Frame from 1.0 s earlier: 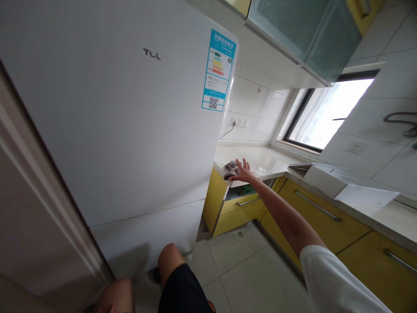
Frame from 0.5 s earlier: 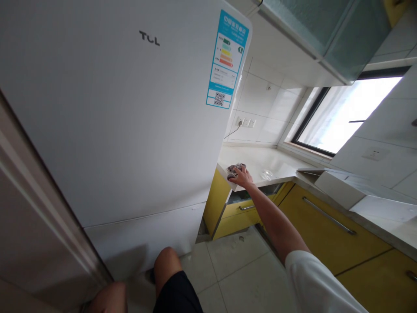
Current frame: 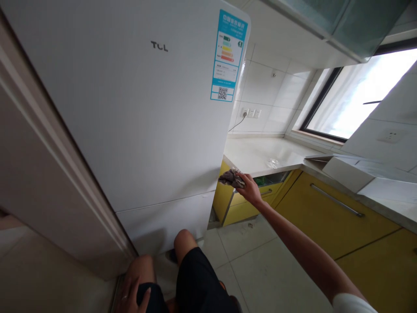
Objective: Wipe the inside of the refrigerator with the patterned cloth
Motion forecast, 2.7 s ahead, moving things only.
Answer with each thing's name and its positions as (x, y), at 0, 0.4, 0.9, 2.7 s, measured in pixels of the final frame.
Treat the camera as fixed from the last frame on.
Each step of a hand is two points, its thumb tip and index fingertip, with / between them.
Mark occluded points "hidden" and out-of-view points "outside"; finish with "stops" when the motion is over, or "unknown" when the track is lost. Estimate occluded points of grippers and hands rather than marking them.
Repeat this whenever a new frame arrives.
patterned cloth: (231, 179) (216, 197) (175, 232) hidden
white upper refrigerator door: (147, 106) (147, 106) (147, 106) (179, 112)
right hand: (237, 187)/(235, 174) (225, 210)/(223, 188) (188, 253)/(181, 220) (104, 198)/(102, 195)

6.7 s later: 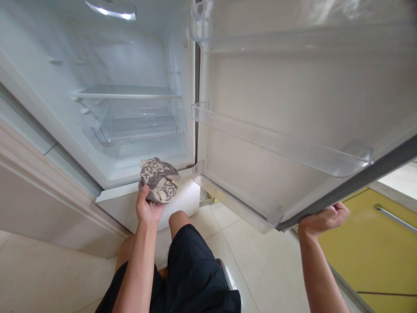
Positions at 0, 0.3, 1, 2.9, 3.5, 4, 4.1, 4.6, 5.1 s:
patterned cloth: (160, 180) (173, 165) (188, 170) (275, 259) (287, 248) (202, 207) (181, 191) (217, 168) (209, 177)
white upper refrigerator door: (287, 109) (281, 113) (280, 113) (266, 102) (266, 103) (271, 102) (278, 104) (280, 104) (276, 105)
left hand: (148, 184)/(152, 179) (169, 165)/(160, 161) (184, 166)/(183, 164) (269, 249)/(266, 246) (277, 234)/(280, 234) (199, 207)/(191, 207) (184, 196)/(172, 194) (214, 174)/(214, 165) (232, 184)/(230, 183)
right hand: (330, 207)/(329, 207) (330, 206)/(328, 209) (330, 206)/(329, 211) (331, 202)/(325, 199) (331, 202)/(325, 198) (330, 203)/(325, 200) (330, 204)/(325, 202) (328, 204)/(325, 205) (327, 205)/(324, 205)

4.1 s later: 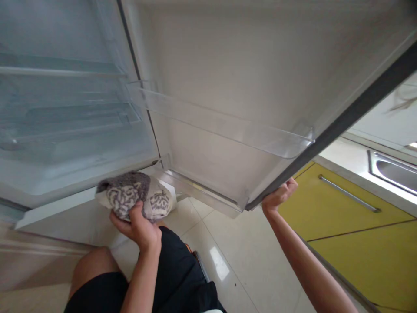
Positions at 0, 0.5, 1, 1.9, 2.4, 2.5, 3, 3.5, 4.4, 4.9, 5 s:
patterned cloth: (136, 196) (180, 162) (173, 174) (219, 187) (181, 170) (181, 170) (182, 164) (156, 176) (205, 179) (187, 148) (199, 151)
white upper refrigerator door: (238, 87) (240, 87) (236, 88) (237, 85) (240, 88) (239, 88) (242, 89) (243, 86) (246, 85) (245, 89) (244, 87)
left hand: (141, 201)/(124, 201) (177, 170)/(176, 159) (201, 176)/(197, 176) (218, 179)/(216, 178) (182, 163)/(180, 162) (181, 163)/(179, 162) (175, 155)/(178, 151) (145, 175)/(143, 168) (187, 176)/(184, 166) (184, 145)/(178, 134) (195, 148)/(192, 135)

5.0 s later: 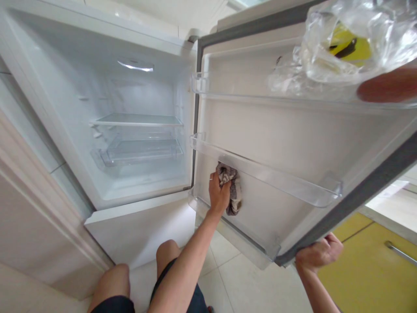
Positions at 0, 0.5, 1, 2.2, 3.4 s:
patterned cloth: (230, 186) (287, 220) (215, 188) (174, 185) (183, 205)
left hand: (227, 183)/(225, 171) (278, 227)/(286, 210) (208, 186)/(208, 174) (164, 184)/(157, 180) (184, 225)/(179, 202)
right hand: (323, 235)/(319, 239) (323, 236)/(319, 234) (322, 233)/(320, 230) (319, 231)/(312, 231) (167, 241)/(194, 183)

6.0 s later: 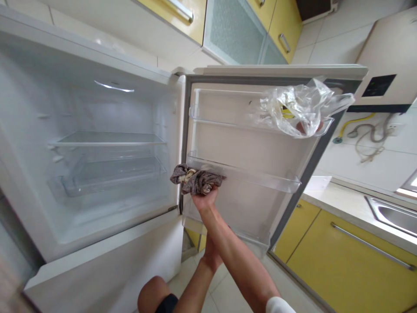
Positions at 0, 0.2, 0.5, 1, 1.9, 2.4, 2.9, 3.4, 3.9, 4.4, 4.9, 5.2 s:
patterned cloth: (197, 180) (223, 188) (278, 204) (293, 190) (182, 161) (154, 169) (203, 158) (253, 170) (294, 165) (243, 160) (196, 151) (199, 155)
white upper refrigerator door: hidden (248, 156) (246, 154) (245, 155) (251, 160) (254, 163) (250, 163) (246, 160) (244, 157) (246, 160) (248, 161) (248, 163)
right hand: (210, 178)/(193, 178) (237, 188)/(227, 187) (297, 205)/(283, 200) (273, 201)/(288, 192) (162, 173)/(165, 173) (165, 164)/(156, 158) (203, 153)/(199, 155) (255, 163)/(244, 164) (311, 157)/(298, 148) (255, 154)/(240, 140) (207, 145)/(191, 137) (215, 160)/(199, 155)

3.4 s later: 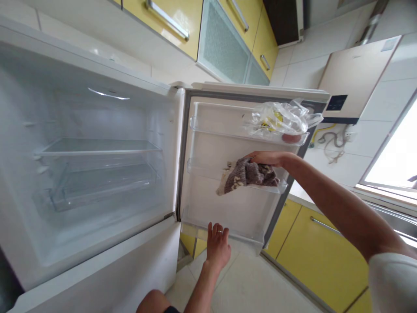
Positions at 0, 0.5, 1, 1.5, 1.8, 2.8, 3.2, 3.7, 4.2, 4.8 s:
patterned cloth: (248, 175) (282, 169) (239, 166) (196, 158) (202, 163) (204, 201) (185, 215) (185, 220) (215, 276) (196, 215)
white upper refrigerator door: (240, 165) (238, 163) (239, 165) (241, 167) (241, 168) (260, 172) stops
left hand: (227, 245)/(227, 232) (226, 246)/(228, 232) (232, 249)/(231, 233) (231, 249)/(231, 236) (231, 249)/(230, 234) (212, 244)/(200, 209) (205, 218)/(191, 205) (198, 232)/(178, 213) (213, 304)/(221, 261) (211, 234)/(185, 210)
right hand: (250, 168)/(240, 170) (294, 162)/(284, 155) (249, 160)/(236, 148) (207, 153)/(192, 146) (217, 167)/(202, 163) (217, 211)/(215, 197) (212, 253)/(206, 215) (209, 235)/(213, 192) (212, 264)/(210, 209) (200, 226)/(197, 207)

